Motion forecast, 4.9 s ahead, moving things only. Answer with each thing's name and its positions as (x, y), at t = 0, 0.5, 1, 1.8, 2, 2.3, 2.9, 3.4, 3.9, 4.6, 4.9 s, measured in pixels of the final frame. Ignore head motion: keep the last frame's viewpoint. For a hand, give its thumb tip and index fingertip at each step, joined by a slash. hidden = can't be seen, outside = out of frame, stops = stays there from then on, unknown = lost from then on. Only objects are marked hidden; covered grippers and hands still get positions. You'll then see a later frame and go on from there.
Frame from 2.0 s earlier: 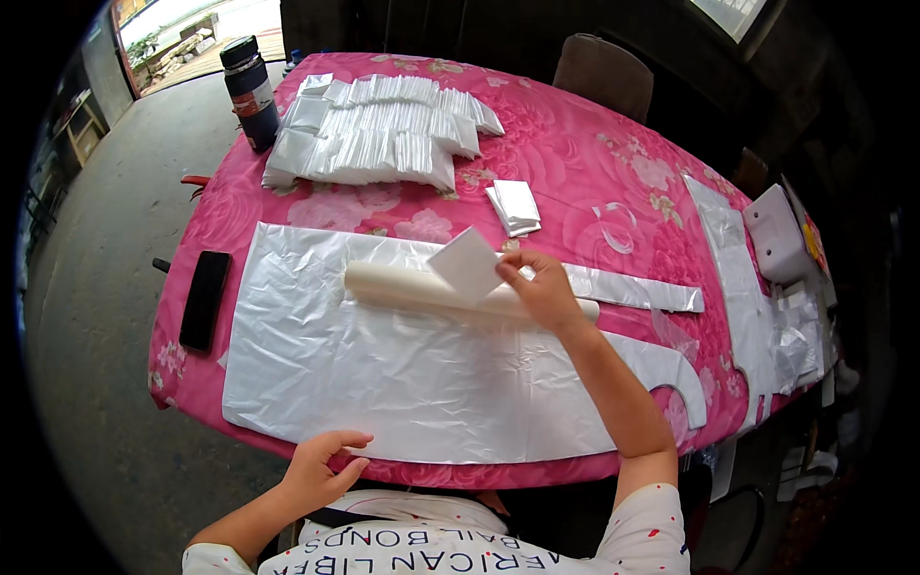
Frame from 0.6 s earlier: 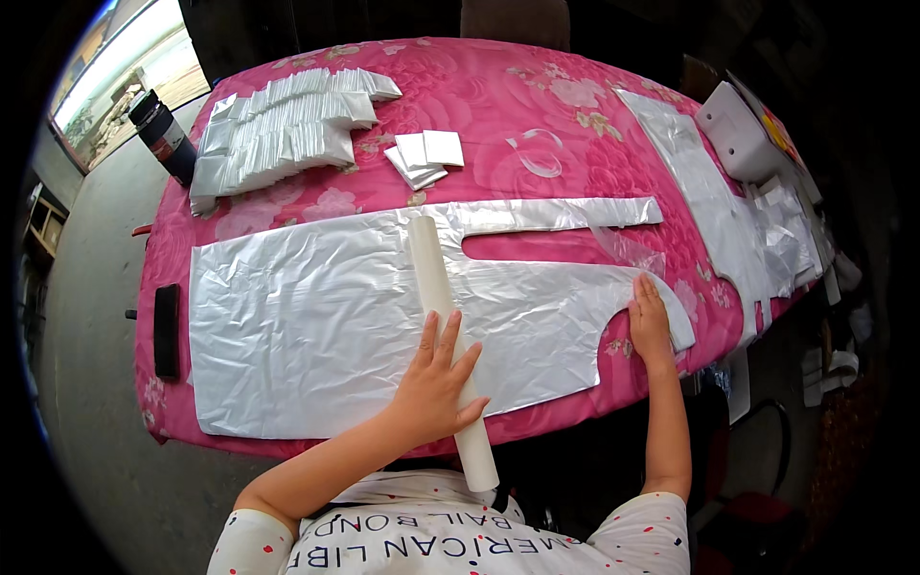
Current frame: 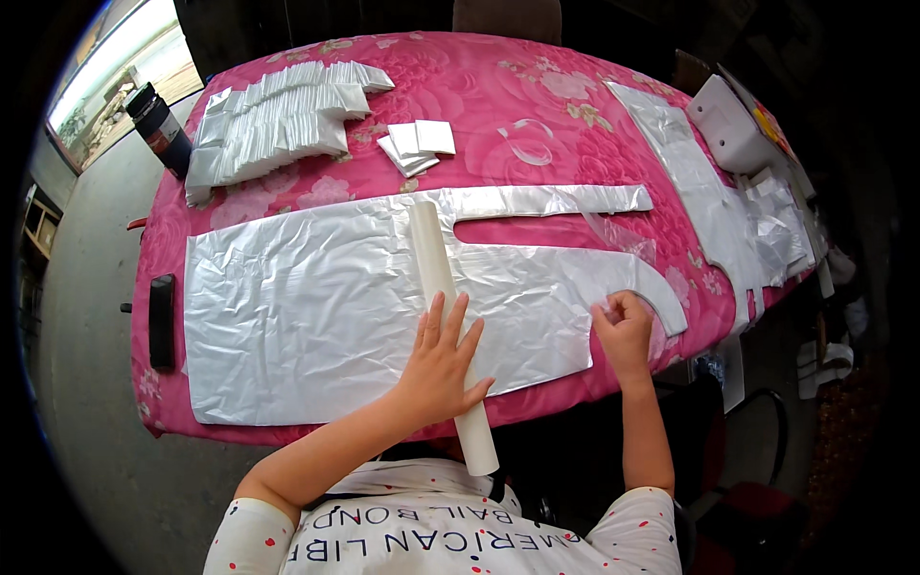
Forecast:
white plastic pipe: (448, 333) (446, 332) (457, 332) (452, 334) (452, 334) (452, 334) (452, 334) (457, 336) (342, 344) (224, 347) (219, 362)
thin white plastic apron: (395, 305) (389, 324) (373, 311) (377, 310) (378, 309) (365, 306) (350, 306) (375, 325) (359, 319) (257, 316) (249, 317)
left hand: (489, 381)/(483, 325) (310, 361)/(315, 338) (345, 335)/(356, 298) (436, 346)/(429, 299) (434, 346)/(429, 300) (440, 346)/(432, 300) (438, 340)/(432, 295) (386, 206)/(421, 217) (266, 296)/(292, 296) (246, 457)/(224, 432) (265, 462)/(239, 428)
right hand: (593, 314)/(606, 313) (462, 439)/(475, 405) (461, 452)/(484, 440) (457, 217)/(439, 239) (499, 184)/(479, 180) (561, 128)/(535, 110) (227, 376)/(219, 332) (473, 341)/(467, 301) (295, 438)/(276, 398) (192, 358)/(186, 336) (205, 343)/(211, 289)

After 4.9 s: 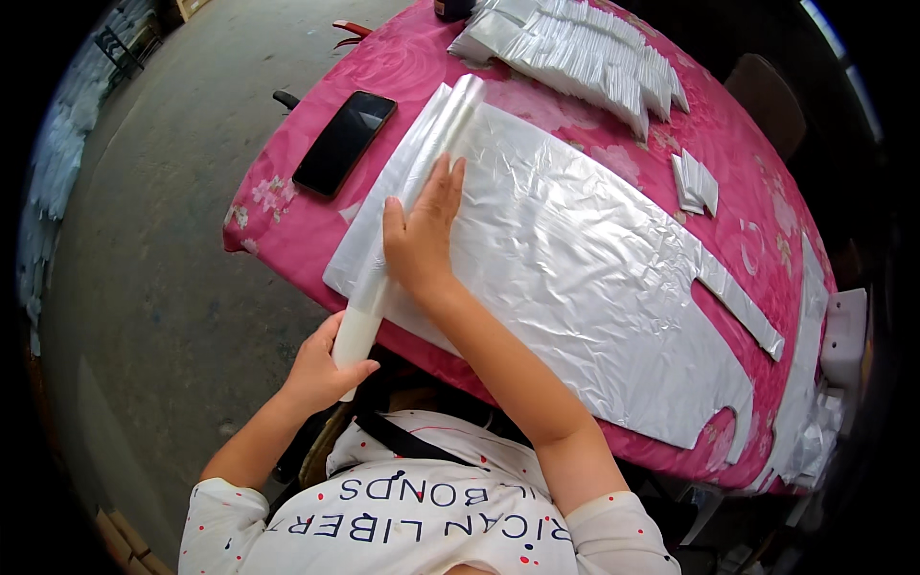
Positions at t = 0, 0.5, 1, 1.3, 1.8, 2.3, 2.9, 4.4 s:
white plastic pipe: (395, 233) (538, 271) (513, 309) (480, 366) (471, 375) (448, 401) (576, 338) (637, 259)
thin white plastic apron: (414, 194) (563, 235) (547, 274) (513, 344) (511, 352) (646, 326) (596, 303) (564, 326)
left hand: (376, 368)/(361, 313) (456, 419)/(470, 397) (460, 369)/(465, 377) (438, 418)/(432, 421) (431, 427)/(426, 422) (386, 438)/(383, 410) (531, 421)/(566, 374) (511, 422)/(552, 414)
right hand: (394, 203)/(446, 154) (536, 260)/(530, 212) (504, 300)/(511, 272) (646, 270)/(653, 251) (601, 299)/(598, 305) (724, 291)/(723, 293) (641, 246)/(640, 245) (632, 277)/(637, 243)

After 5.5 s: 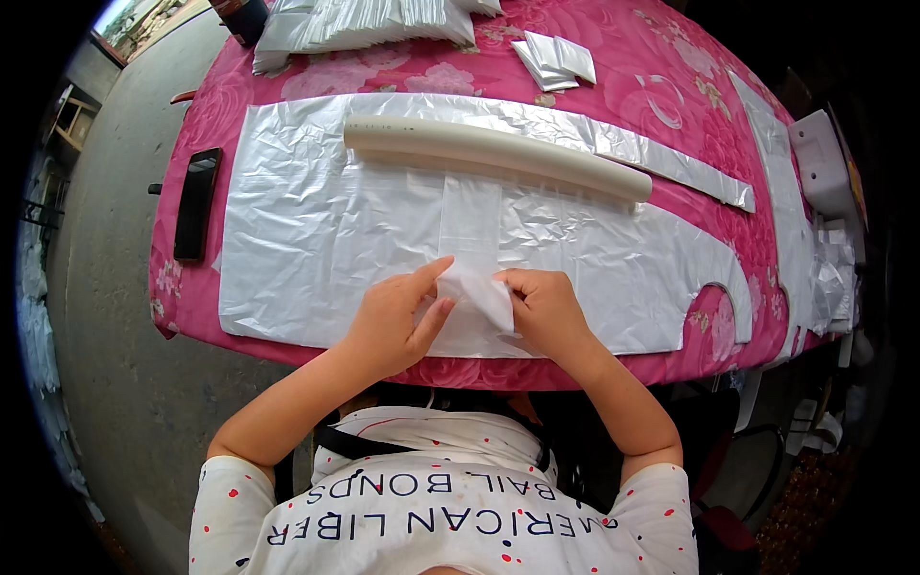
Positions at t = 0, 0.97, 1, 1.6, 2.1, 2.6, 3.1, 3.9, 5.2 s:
thin white plastic apron: (471, 266) (471, 240) (471, 239) (467, 273) (463, 243) (467, 252) (465, 242) (396, 314) hidden
small stack of folded white aprons: (546, 62) (546, 62) (546, 62) (546, 62) (546, 62) (546, 62) (546, 62) (546, 62) (533, 206)
left hand: (450, 315)/(446, 260) (450, 291)/(464, 246) (447, 288)/(463, 247) (440, 314)/(452, 275) (436, 254)/(412, 192) (500, 300)/(471, 208) (444, 326)/(423, 251) (373, 343)/(376, 311) (545, 230)/(522, 155)
right hand: (489, 289)/(487, 286) (496, 280)/(475, 239) (499, 277)/(476, 238) (495, 295)/(485, 281) (481, 243)/(496, 268) (484, 255)/(499, 272) (473, 265)/(480, 224) (424, 306)/(428, 295) (534, 238)/(542, 158)

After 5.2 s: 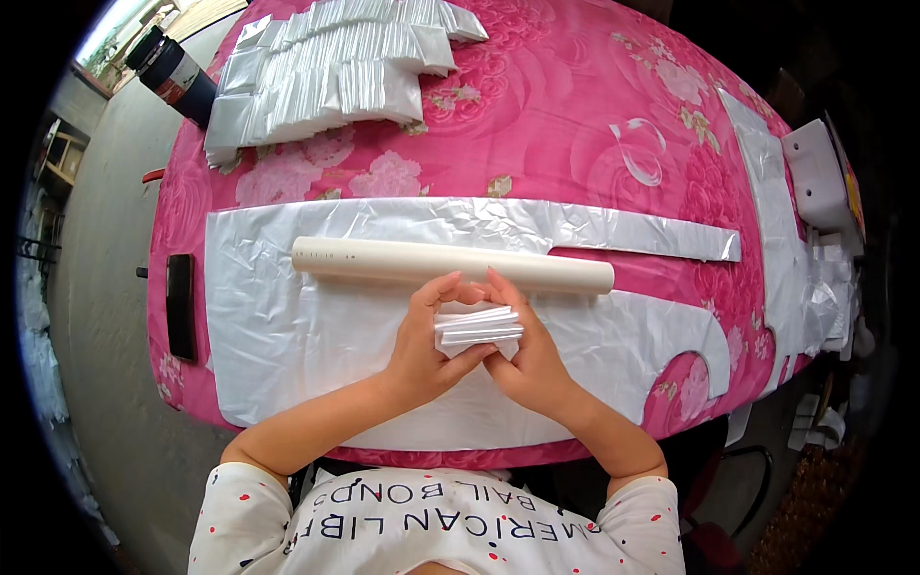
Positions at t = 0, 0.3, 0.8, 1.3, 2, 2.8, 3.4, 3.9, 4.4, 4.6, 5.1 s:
small stack of folded white aprons: (477, 331) (474, 341) (478, 257) (466, 53) (439, 49) (441, 57) (437, 54) (445, 66) (456, 65) (454, 67) (463, 55)
left hand: (493, 345)/(464, 280) (470, 351)/(462, 307) (466, 278)/(463, 257) (477, 67)/(458, 76) (434, 73)/(413, 21) (423, 55)/(427, 28) (421, 42)/(428, 10) (443, 85)/(455, 32) (441, 88)/(460, 42) (440, 89)/(456, 40) (428, 81)/(436, 19)
right hand: (485, 349)/(489, 272) (482, 352)/(481, 300) (488, 308)/(520, 245) (462, 98)/(486, 50) (427, 79)/(452, 38) (424, 87)/(455, 38) (419, 90)/(456, 36) (447, 92)/(456, 44) (478, 43)/(485, 23) (474, 44)/(466, 31) (496, 45)/(497, 39)

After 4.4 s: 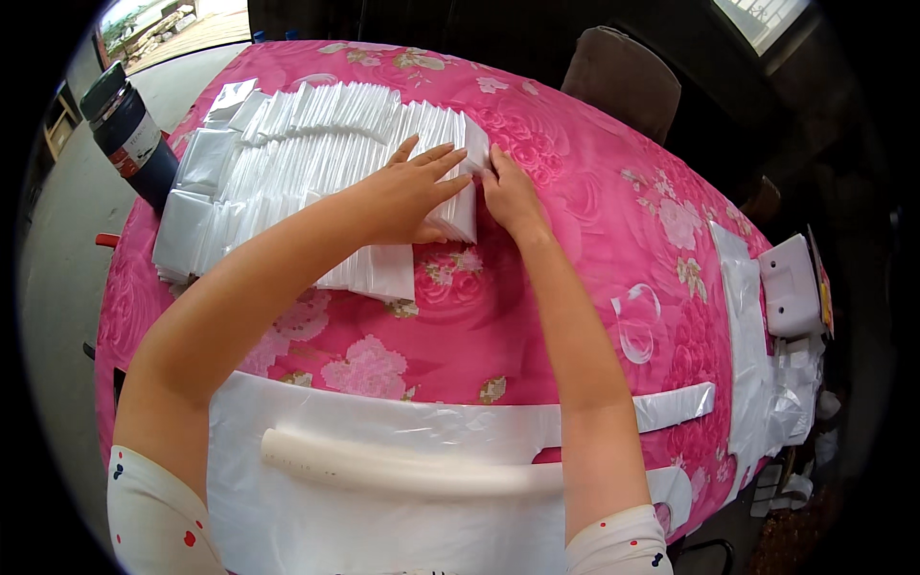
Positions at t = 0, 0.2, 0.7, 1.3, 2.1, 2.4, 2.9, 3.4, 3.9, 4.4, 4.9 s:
white plastic pipe: (423, 473) (423, 473) (423, 473) (436, 467) (482, 541) (487, 539) (495, 564) (490, 547) (499, 553) outside outside
thin white plastic apron: (402, 510) (402, 510) (402, 510) (402, 510) (402, 510) (433, 501) (447, 519) (373, 431) (393, 517) (389, 501) (378, 479)
left hand: (436, 234)/(469, 178) (434, 235)/(464, 174) (427, 236)/(450, 151) (409, 560)/(423, 515) outside/(503, 560) outside/(511, 557) outside/(515, 554) (211, 493)/(209, 477) (467, 543)/(484, 517) (475, 532)/(479, 495) (473, 533)/(479, 496)
right hand: (484, 172)/(493, 145) (479, 175)/(472, 152) (505, 180)/(504, 168) (536, 489)/(544, 452) (635, 489)/(648, 466) (677, 484)/(681, 477) outside outside outside (526, 468)/(506, 468) (723, 378)/(721, 359)

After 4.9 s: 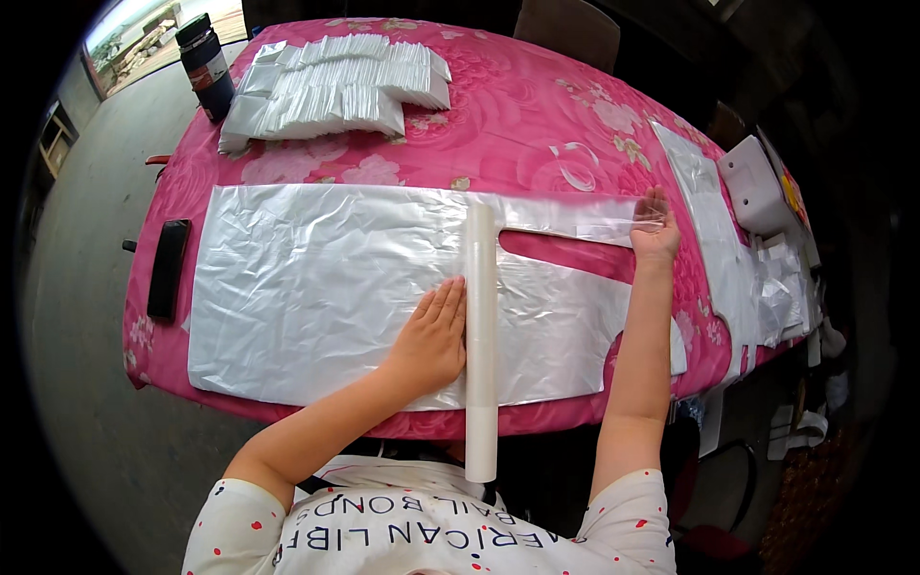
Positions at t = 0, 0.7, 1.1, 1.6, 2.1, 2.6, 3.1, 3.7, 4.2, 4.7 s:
white plastic pipe: (482, 339) (482, 339) (480, 339) (439, 338) (276, 321) (230, 330) (294, 306) (329, 390) (324, 397) (312, 437)
thin white plastic apron: (377, 290) (362, 286) (373, 301) (377, 316) (279, 289) (244, 291) (317, 257) (348, 350) (343, 360) (471, 287)
left hand: (461, 334)/(462, 291) (464, 332)/(469, 288) (440, 210)/(458, 215) (368, 224)/(397, 240) (200, 398)/(222, 387) (261, 439)/(246, 404) (285, 458)/(324, 436) (298, 443)/(326, 452) (294, 453)/(326, 459) (271, 494)/(283, 480)
right hand: (667, 204)/(657, 186) (238, 326)/(239, 287) (462, 374)/(463, 324) (410, 381)/(398, 325) (275, 354)/(254, 313) (216, 295)/(235, 239) (266, 274)/(280, 232) (401, 248)/(423, 231) (386, 276)/(393, 283) (538, 213)/(540, 222)

